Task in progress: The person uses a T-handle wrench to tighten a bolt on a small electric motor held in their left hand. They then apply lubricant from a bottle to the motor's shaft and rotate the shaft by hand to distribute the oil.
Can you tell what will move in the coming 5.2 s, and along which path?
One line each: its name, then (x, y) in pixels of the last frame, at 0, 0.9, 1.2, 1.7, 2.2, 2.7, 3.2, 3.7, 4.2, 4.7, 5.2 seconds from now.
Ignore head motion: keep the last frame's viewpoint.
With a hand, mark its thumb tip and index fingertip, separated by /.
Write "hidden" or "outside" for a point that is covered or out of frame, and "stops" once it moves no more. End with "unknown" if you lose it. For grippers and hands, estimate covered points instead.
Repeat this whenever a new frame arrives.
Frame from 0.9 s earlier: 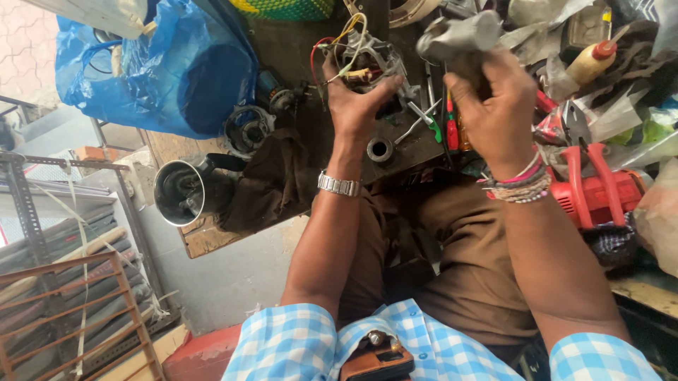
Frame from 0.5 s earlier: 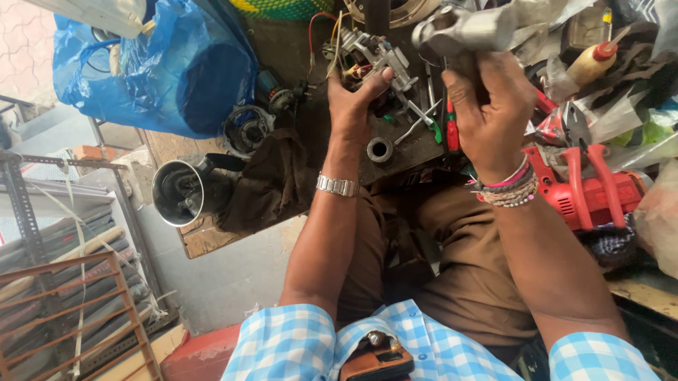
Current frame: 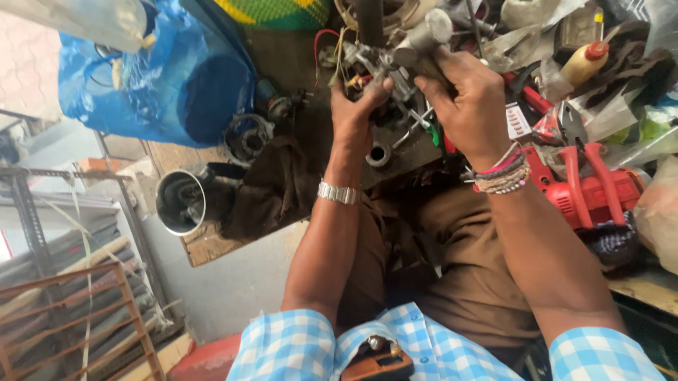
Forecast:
wooden-handled hammer: (432, 61) (517, 70) stops
left hand: (387, 82)/(361, 60) (355, 72)/(360, 61) (350, 73)/(363, 61) (350, 72)/(360, 59) (354, 73)/(361, 62) (349, 72)/(357, 60) (349, 72)/(359, 60) (349, 71)/(356, 58) (348, 74)/(355, 63) (350, 72)/(354, 62) (352, 70)/(356, 61)
right hand: (421, 78)/(428, 51) (373, 111)/(409, 64) (376, 119)/(402, 57) (369, 111)/(402, 64) (373, 111)/(401, 71) (366, 117)/(399, 57) (372, 106)/(401, 76) (371, 113)/(399, 61) (370, 109)/(398, 73) (372, 109)/(403, 61) (366, 116)/(396, 60)

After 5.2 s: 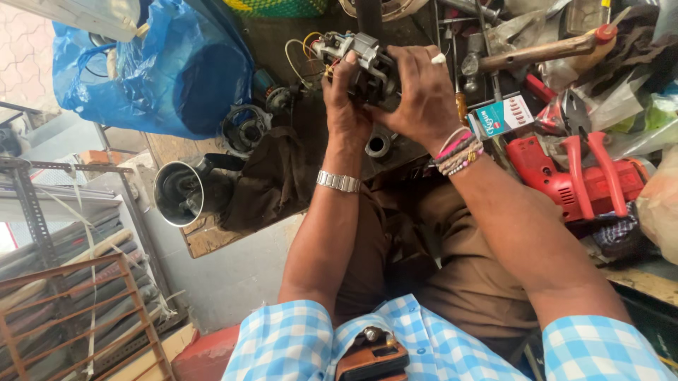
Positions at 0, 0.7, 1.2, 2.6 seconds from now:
small electric motor with wires: (362, 66) (317, 99) (287, 98) (327, 102)
left hand: (348, 58)/(352, 48) (293, 84)/(309, 78) (262, 85)/(280, 78) (354, 119)/(279, 79)
right hand: (362, 106)/(394, 48) (397, 166)/(377, 116) (383, 162)/(378, 130) (413, 93)/(407, 79)

